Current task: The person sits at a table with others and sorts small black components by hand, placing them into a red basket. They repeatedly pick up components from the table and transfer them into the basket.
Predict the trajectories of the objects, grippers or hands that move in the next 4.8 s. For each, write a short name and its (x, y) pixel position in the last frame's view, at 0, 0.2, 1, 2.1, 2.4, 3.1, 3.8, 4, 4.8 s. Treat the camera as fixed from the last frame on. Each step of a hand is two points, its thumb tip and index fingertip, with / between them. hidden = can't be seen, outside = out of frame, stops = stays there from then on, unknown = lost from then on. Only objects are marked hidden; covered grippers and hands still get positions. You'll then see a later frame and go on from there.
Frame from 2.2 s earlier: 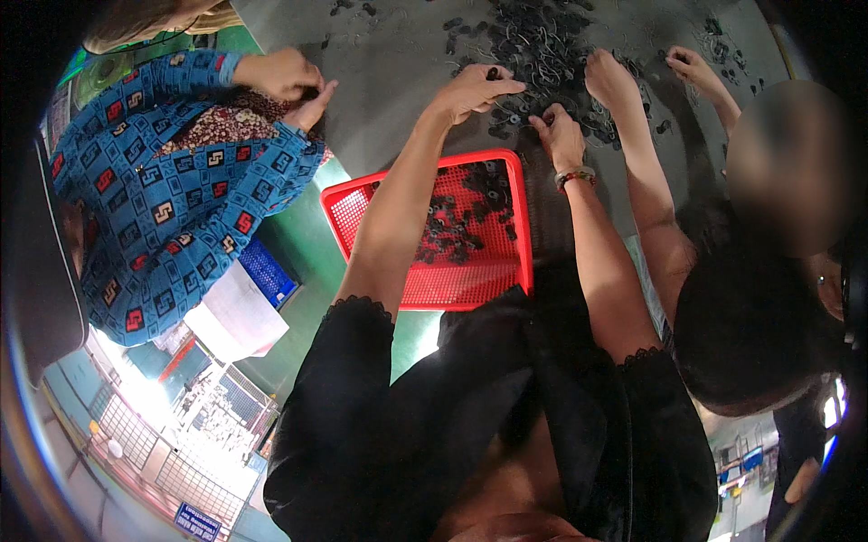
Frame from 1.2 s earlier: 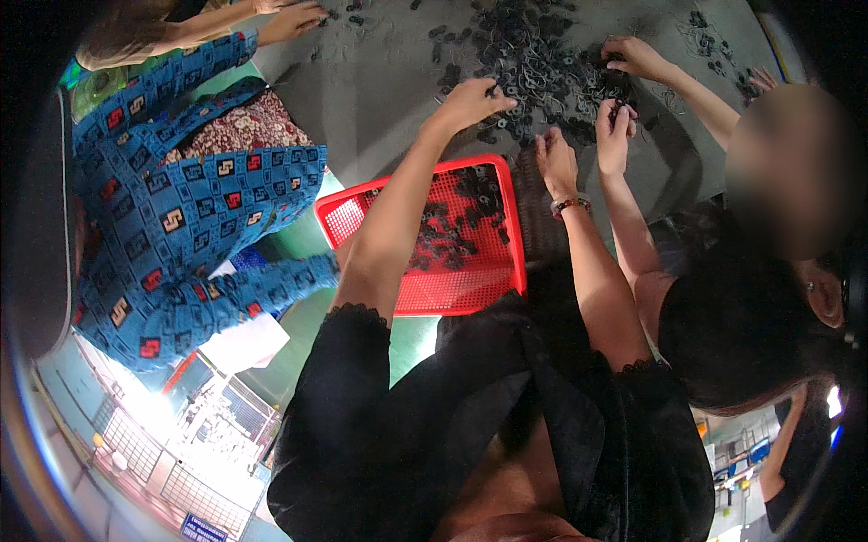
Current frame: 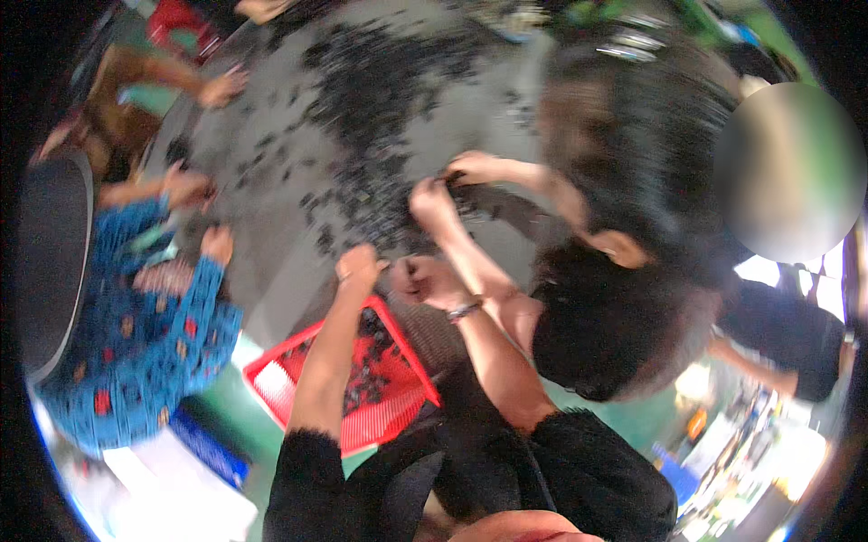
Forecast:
handful of black components: (411, 268) (427, 283) hidden hidden hidden hidden hidden hidden hidden
left hand: (382, 264)/(367, 262) (395, 259)/(392, 258) (343, 286)/(338, 277) (368, 295)/(359, 281) (365, 252)/(355, 242) (385, 224)/(390, 227) (382, 255)/(376, 246) (374, 258)/(371, 250) (335, 211)/(346, 205)
right hand: (412, 274)/(412, 281) (426, 268)/(427, 287) (399, 290)/(399, 272) (402, 292)/(395, 283) (435, 262)/(436, 262) (416, 236)/(418, 235) (399, 240)/(404, 219) (400, 242)/(404, 230) (421, 238)/(432, 217)

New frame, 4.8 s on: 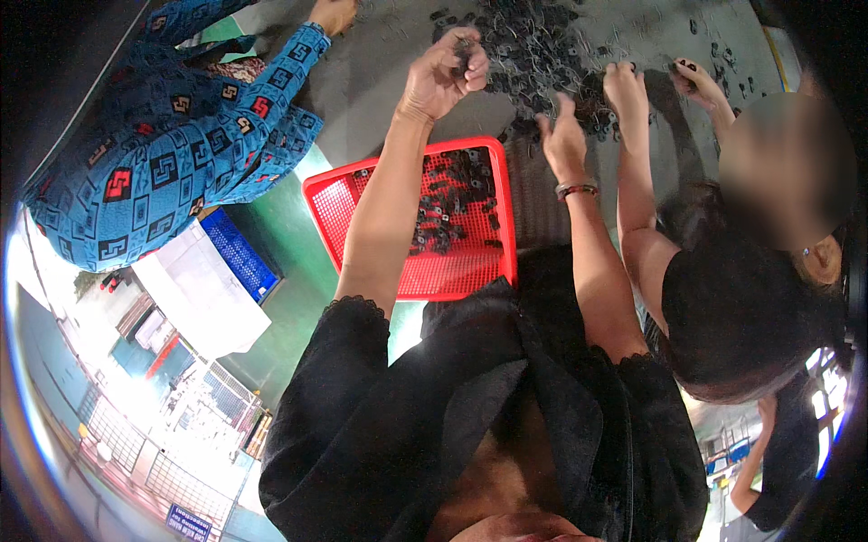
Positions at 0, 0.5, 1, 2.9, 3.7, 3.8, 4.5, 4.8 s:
red plastic basket: (423, 221) (423, 221) (423, 221) (423, 221) (423, 221) (423, 221) (423, 221) (429, 168)
handful of black components: (464, 57) (474, 74) (482, 89) (502, 13) hidden hidden hidden hidden
handful of black components: hidden hidden (546, 129) (598, 84) hidden hidden hidden hidden
left hand: (462, 52)/(476, 49) (511, 96)/(493, 88) (494, 69)/(491, 88) outside/(529, 20) (536, 53)/(525, 51) (531, 48)/(522, 49) (504, 207)/(506, 195) (363, 202)/(346, 187)
right hand: (542, 113)/(562, 97) (533, 113)/(543, 115) (544, 122)/(541, 123) (598, 63)/(592, 78) (571, 82)/(574, 88) (575, 82)/(575, 86) (520, 142)/(500, 148) (458, 182)/(462, 152)

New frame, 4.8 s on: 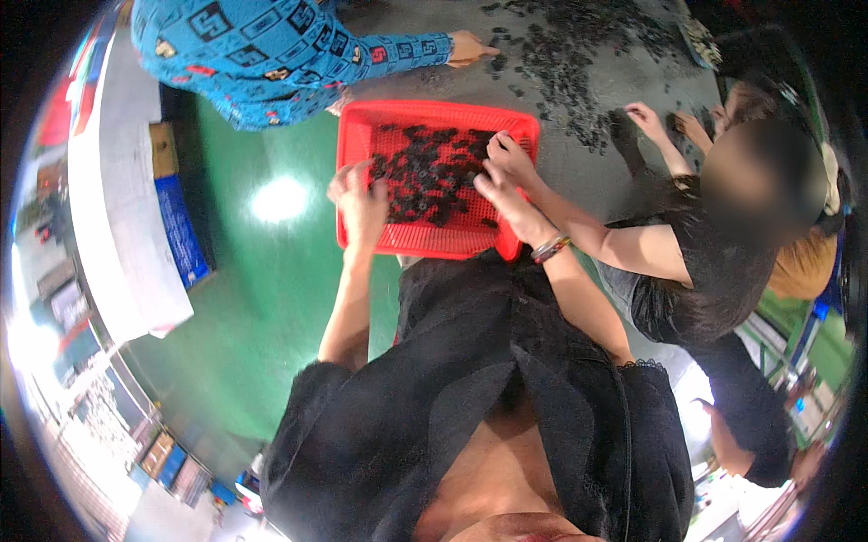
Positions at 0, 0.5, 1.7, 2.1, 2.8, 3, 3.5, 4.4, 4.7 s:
red plastic basket: (434, 176) (423, 187) (423, 202) stops
handful of black components: hidden hidden (513, 105) (487, 67) (495, 68) (498, 69) hidden hidden hidden
left hand: (377, 185)/(367, 166) (349, 189)/(322, 178) (518, 85)/(522, 94) (490, 70)/(475, 65) (502, 73)/(496, 77) (507, 66)/(505, 68) (487, 95)/(488, 84) (505, 81)/(499, 80) (496, 92)/(493, 87)
right hand: (476, 183)/(476, 164) (560, 113)/(557, 96) (550, 80)/(570, 57) (534, 99)/(536, 87) (560, 95)/(558, 91) (559, 91)/(556, 87) (550, 95)/(556, 83) (538, 116)/(534, 117) (524, 112)/(533, 94)

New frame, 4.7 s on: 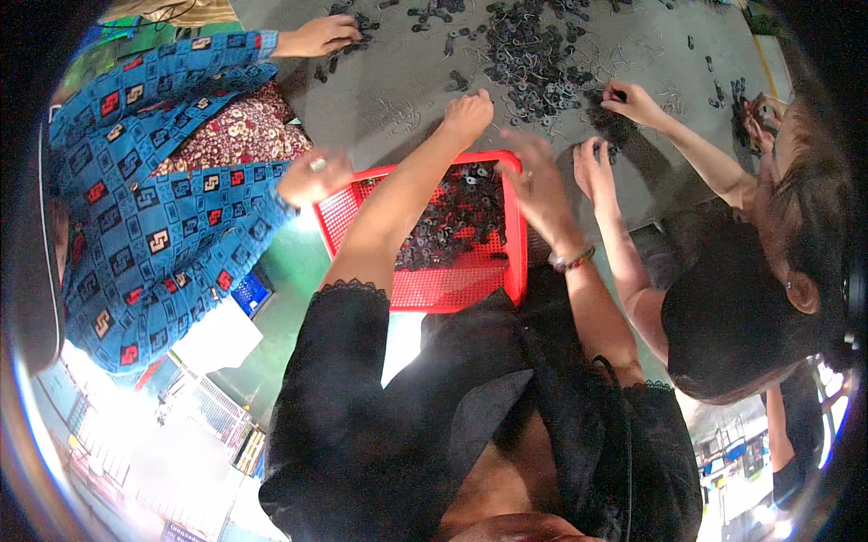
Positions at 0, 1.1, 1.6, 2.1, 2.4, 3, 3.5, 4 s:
left hand: (478, 109)/(474, 100) (504, 134)/(507, 124) (518, 134)/(529, 119) (505, 136)/(497, 130) (490, 142)/(500, 143) (501, 161)/(511, 154) (482, 134)/(489, 147) (518, 161)/(504, 151)
right hand: (501, 167)/(509, 134) (570, 150)/(570, 139) (560, 161)/(563, 148) (563, 170)/(562, 150) (558, 168)/(554, 153) (566, 153)/(568, 139) (585, 142)/(584, 125) (541, 163)/(560, 142)

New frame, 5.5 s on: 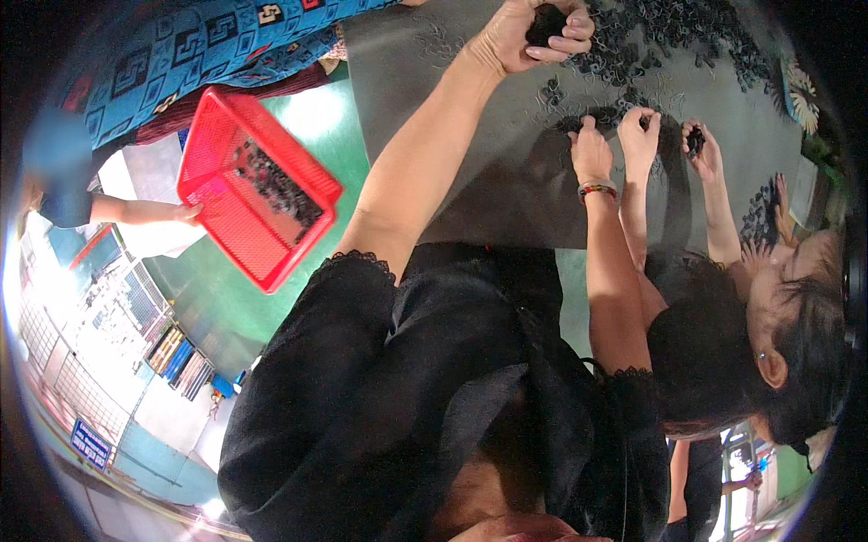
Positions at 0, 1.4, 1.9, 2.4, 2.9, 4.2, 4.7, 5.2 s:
handful of black components: (545, 26) (490, 25) hidden hidden hidden hidden hidden hidden
handful of black components: hidden hidden (604, 144) (579, 131) hidden (545, 161) (564, 177) (560, 239)
left hand: outside/(574, 24) (503, 4)/(495, 24) (546, 78)/(544, 75) (524, 75)/(517, 67) (552, 132)/(569, 119) (529, 86)/(538, 57) (499, 74)/(496, 65) (536, 179)/(538, 167)
right hand: (573, 132)/(584, 129) (554, 121)/(568, 113) (613, 117)/(600, 140) (590, 107)/(568, 98) (573, 101)/(548, 87) (541, 137)/(530, 117) (567, 148)/(562, 126) (572, 215)/(554, 231)

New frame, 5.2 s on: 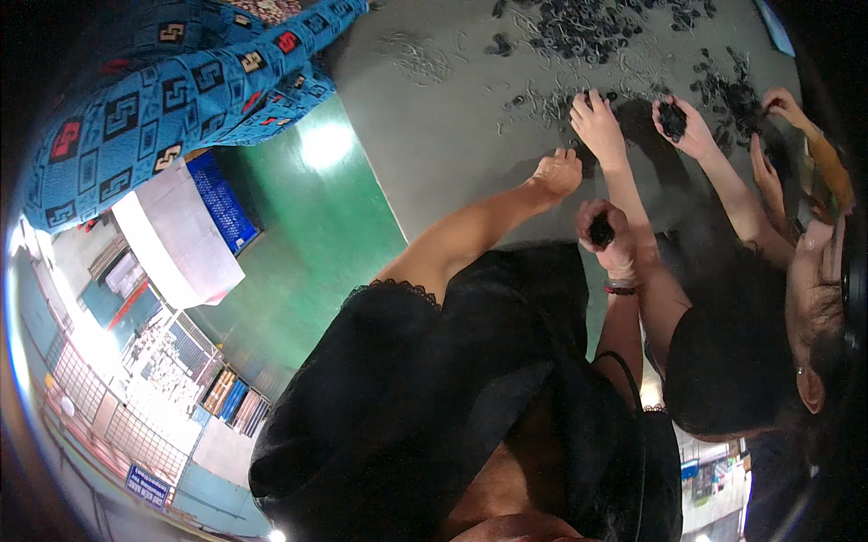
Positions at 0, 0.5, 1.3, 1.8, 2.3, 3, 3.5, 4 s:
handful of black components: (599, 230) (559, 181) (557, 176) (556, 176) (551, 164) (563, 183) (555, 150) (556, 135)
small black component: hidden hidden (495, 121) (495, 116) (507, 117) (523, 117) (527, 116) (518, 94)
left hand: (566, 176)/(565, 165) (515, 137)/(507, 130) (493, 121)/(483, 109) (491, 115)/(482, 105) (507, 113)/(507, 108) (515, 117)/(521, 105) (525, 106)/(534, 90) (525, 110)/(530, 96)
right hand: (606, 207)/(593, 224) (572, 160)/(564, 167) (567, 155)/(556, 159) (566, 154)/(549, 157) (564, 140)/(543, 140) (563, 157)/(557, 173) (547, 123)/(535, 124) (543, 124)/(547, 122)

